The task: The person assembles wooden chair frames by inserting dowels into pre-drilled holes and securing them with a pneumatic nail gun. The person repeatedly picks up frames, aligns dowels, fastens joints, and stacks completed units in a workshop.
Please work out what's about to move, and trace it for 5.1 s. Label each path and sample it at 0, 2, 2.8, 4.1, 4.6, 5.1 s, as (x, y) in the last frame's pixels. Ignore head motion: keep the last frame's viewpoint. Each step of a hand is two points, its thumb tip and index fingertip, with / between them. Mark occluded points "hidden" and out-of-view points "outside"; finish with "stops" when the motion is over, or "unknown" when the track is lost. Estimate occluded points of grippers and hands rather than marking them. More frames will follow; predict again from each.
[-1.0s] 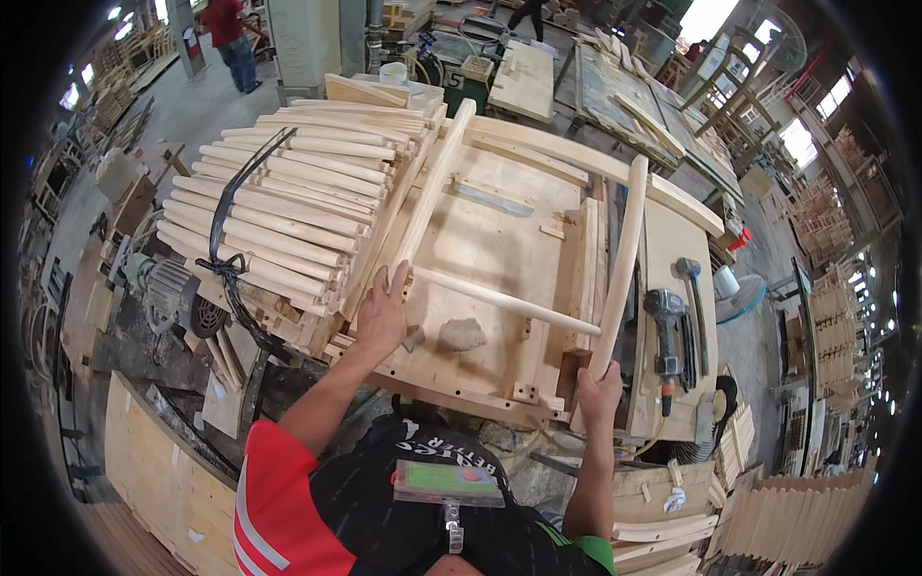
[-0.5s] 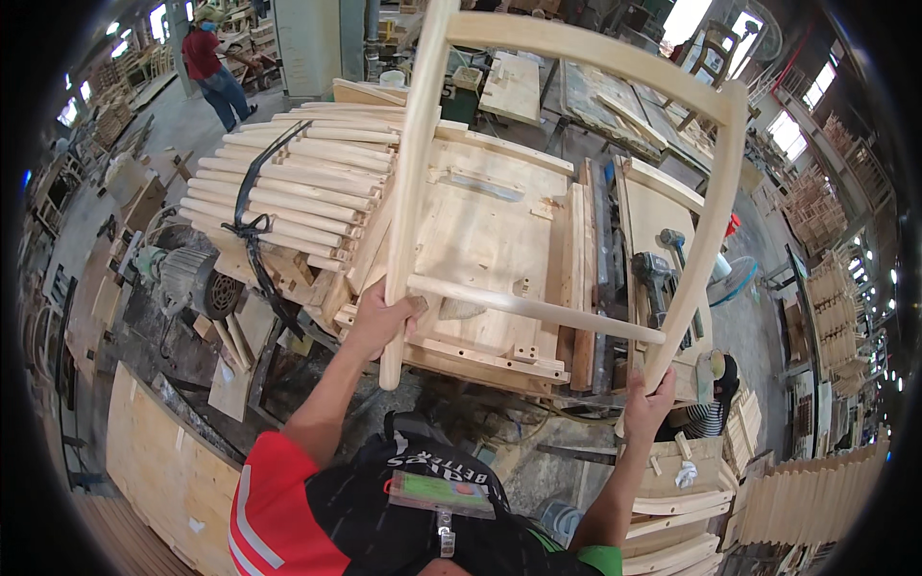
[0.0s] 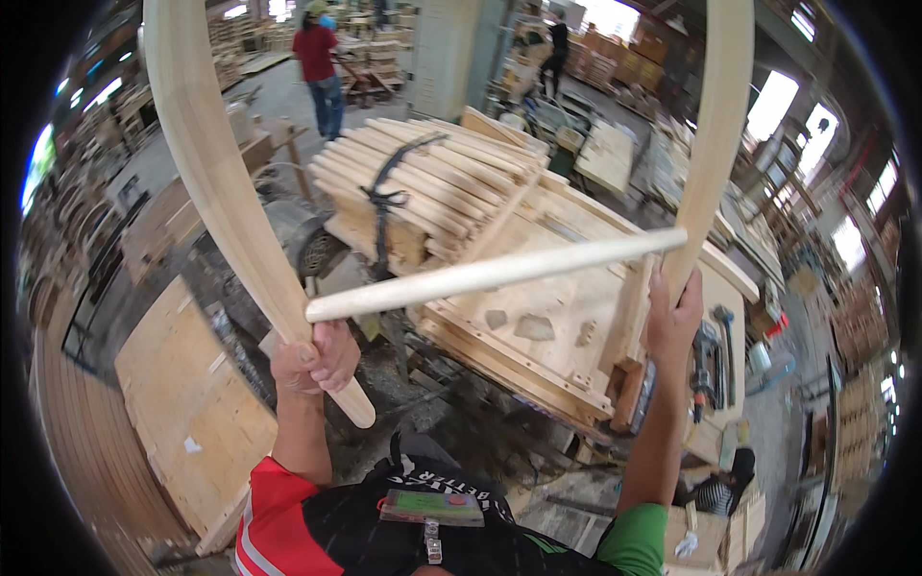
assembled wooden chair frame: (461, 144) (184, 259) (151, 292) (111, 292) (89, 278) (113, 299)
left hand: (308, 362)/(320, 342) (170, 393)/(177, 396) (159, 408)/(170, 411) (147, 431)/(144, 428) (168, 416)/(158, 405) (150, 401)/(146, 394)
right hand: (656, 280)/(670, 262) (336, 374)/(338, 359) (286, 382)/(288, 368) (185, 305)/(191, 281) (96, 368)/(96, 339) (129, 347)/(127, 309)

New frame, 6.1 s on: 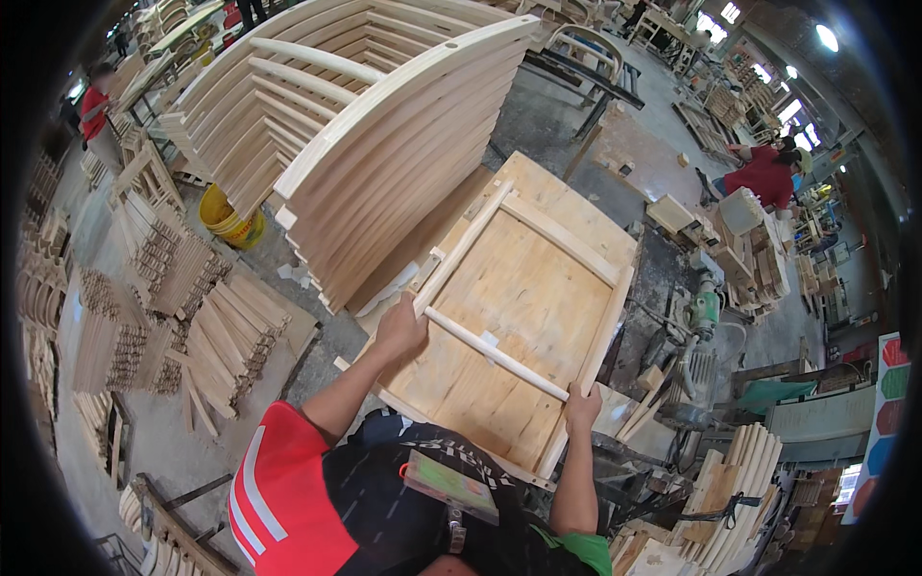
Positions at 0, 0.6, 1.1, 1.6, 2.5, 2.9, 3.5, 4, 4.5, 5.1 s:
assembled wooden chair frame: (526, 305) (520, 307) (516, 314) (510, 315) (525, 301) (549, 305) (758, 302) (809, 282) (710, 159) (298, 37)
left hand: (427, 316)/(412, 301) (421, 317)/(407, 306) (423, 318)/(409, 304) (425, 316)/(412, 305) (453, 286)/(440, 265) (427, 340)/(416, 316) (577, 341)/(575, 326) (667, 451)/(654, 447) (218, 167)/(369, 163) (160, 140)/(172, 109)
right hand: (575, 381)/(581, 378) (576, 382)/(585, 383) (575, 380)/(585, 383) (579, 380)/(591, 378) (578, 385)/(585, 381) (614, 395)/(626, 389) (744, 477)/(749, 434) (707, 409)/(677, 384) (715, 402)/(697, 409) (594, 189)/(580, 200)

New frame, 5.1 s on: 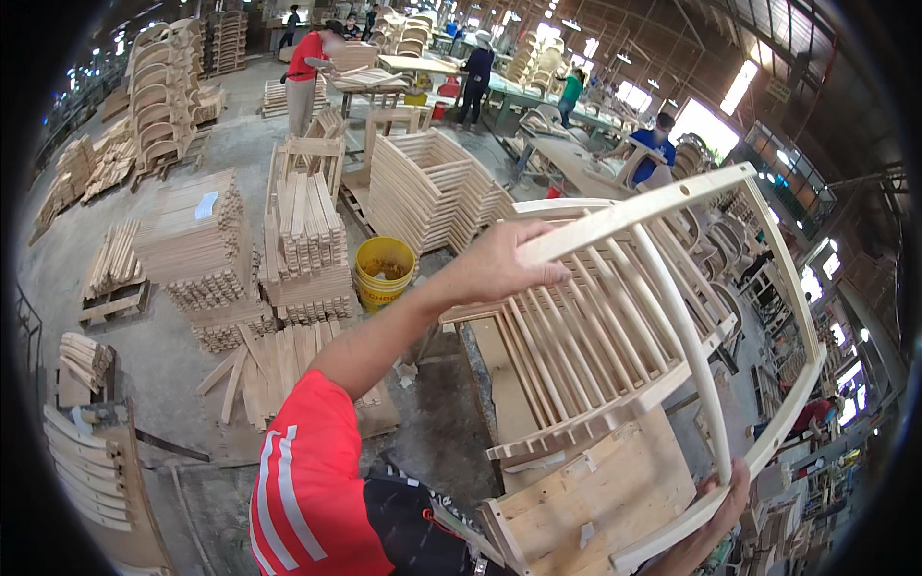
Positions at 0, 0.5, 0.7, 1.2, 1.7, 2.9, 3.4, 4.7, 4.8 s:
assembled wooden chair frame: (699, 317) (663, 283) (651, 275) (654, 283) (654, 274) (654, 269) (662, 277) (652, 273) (652, 274)
left hand: (566, 277)/(565, 245) (547, 205)/(546, 200) (552, 210)/(547, 205) (563, 212)/(555, 206) (550, 204)/(549, 188) (552, 208)/(542, 192) (553, 212)/(544, 194) (541, 203)/(535, 189) (543, 204)/(536, 190)
right hand: (745, 466)/(734, 469) (721, 357)/(712, 366) (716, 348)/(706, 355) (732, 350)/(717, 363) (695, 408)/(710, 396) (662, 388)/(697, 389) (666, 406)/(698, 404) (649, 391)/(688, 394) (650, 392)/(690, 394)

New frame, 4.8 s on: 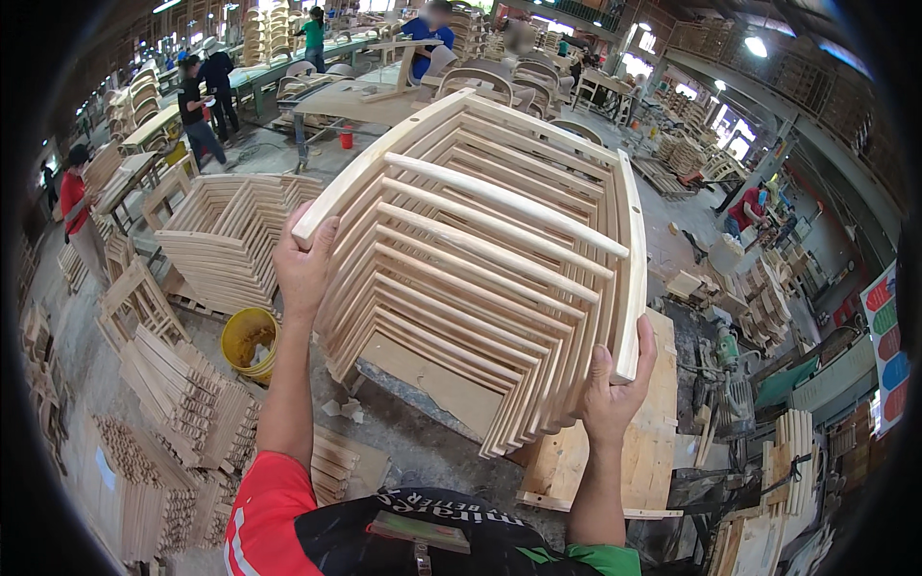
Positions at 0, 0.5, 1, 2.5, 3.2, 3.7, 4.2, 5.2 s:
assembled wooden chair frame: (507, 194) (512, 197) (529, 190) hidden hidden hidden hidden hidden
left hand: (331, 221)/(313, 205) (303, 254)/(284, 236) (442, 517)/(428, 504) outside unknown
right hand: (599, 349)/(642, 320) (589, 373)/(647, 337) (547, 537)/(564, 515) outside unknown

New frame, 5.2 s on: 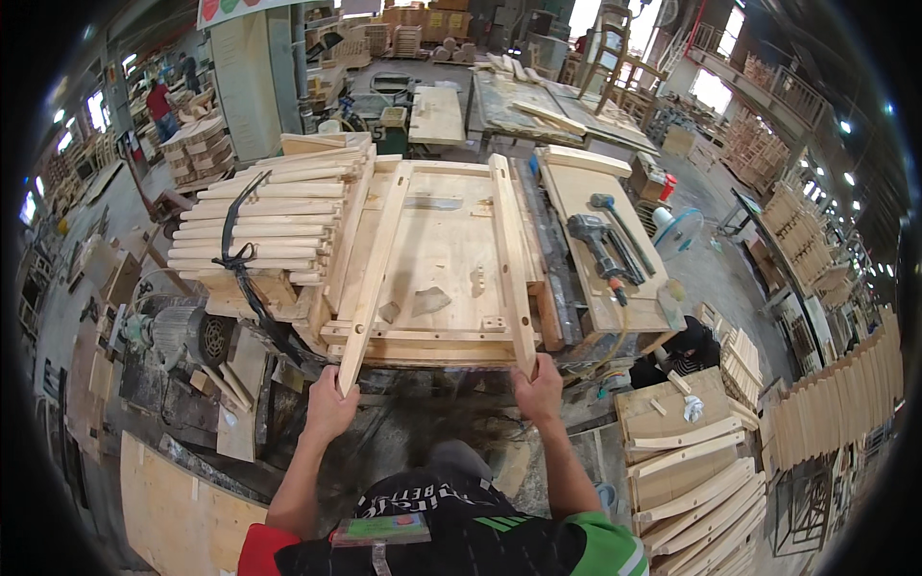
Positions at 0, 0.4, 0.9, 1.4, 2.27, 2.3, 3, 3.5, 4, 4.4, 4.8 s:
curved wooden leg with holes: (377, 266) (384, 246) (363, 222) (362, 216) (359, 221) stops
curved wooden leg with holes: (511, 259) (525, 229) (524, 218) (513, 196) stops
round wooden dowel: hidden hidden hidden hidden (380, 197) (389, 196) (432, 273) (427, 274) (421, 278) (422, 277) (428, 273)
left hand: (356, 387)/(343, 374) (369, 351)/(356, 341) (359, 323)/(343, 314) (356, 316)/(341, 305) (358, 318)/(340, 307) (358, 318)/(340, 307) (355, 324)/(337, 308) (351, 324)/(336, 311) (342, 333)/(330, 331) (341, 333)/(330, 327) (365, 323)/(354, 310)
right hand: (514, 368)/(529, 360) (537, 307)/(552, 303) (547, 288)/(558, 280) (485, 245)/(490, 227) (463, 211)/(456, 225) (472, 216)/(463, 230) (426, 281)/(425, 273) (417, 288)/(411, 278) (407, 288)/(407, 284) (403, 287)/(403, 285) (368, 195)/(369, 187)

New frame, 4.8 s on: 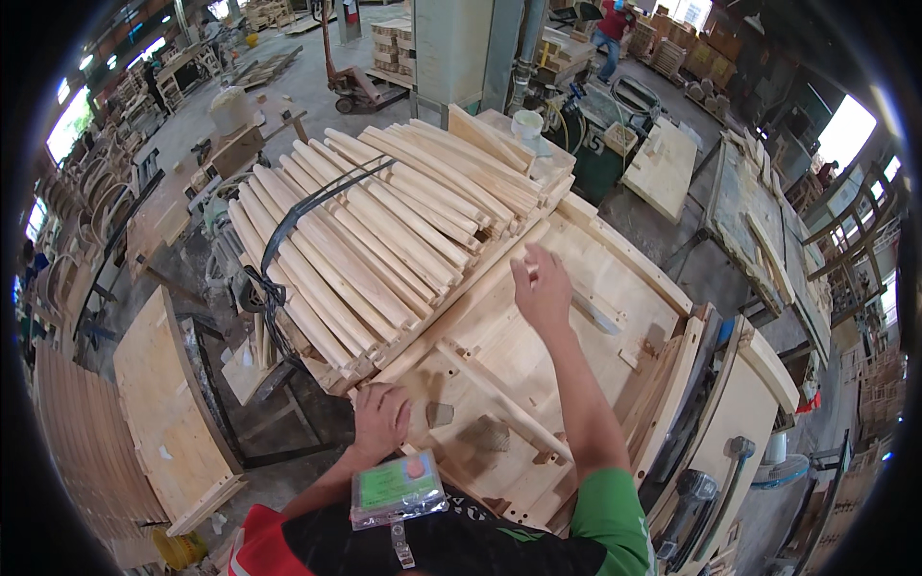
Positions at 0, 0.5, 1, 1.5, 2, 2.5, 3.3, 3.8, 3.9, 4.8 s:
curved wooden leg with holes: (468, 300) (468, 300) (468, 300) (468, 300) (468, 300) (481, 283) (485, 282) (487, 281) (493, 278) (459, 306)
flat curved wooden slat: (468, 170) (465, 172) (610, 324) (669, 388) (591, 291) (602, 275) (597, 284) (592, 290) (600, 291) (597, 297)
small gray sandpaper scrap: (439, 415) (439, 415) (439, 415) (439, 415) (439, 415) (439, 415) (439, 415) (439, 415) (439, 415) (541, 364)
left hand: (406, 406)/(402, 390) (420, 403)/(417, 390) (534, 380)/(543, 351) (622, 414)/(628, 382) (564, 316)/(551, 292) (490, 295)/(484, 282) (486, 297)/(485, 284) (484, 299)/(482, 282) (489, 296)/(488, 280) (539, 376)/(538, 366)
right hand: (511, 266)/(521, 253) (539, 201)/(534, 212) (717, 394)/(694, 389) (685, 433)/(682, 417) (610, 361)/(631, 337) (623, 312)/(634, 288) (608, 309)/(619, 290) (600, 302)/(609, 292) (601, 308)/(615, 297) (607, 496)/(624, 493)

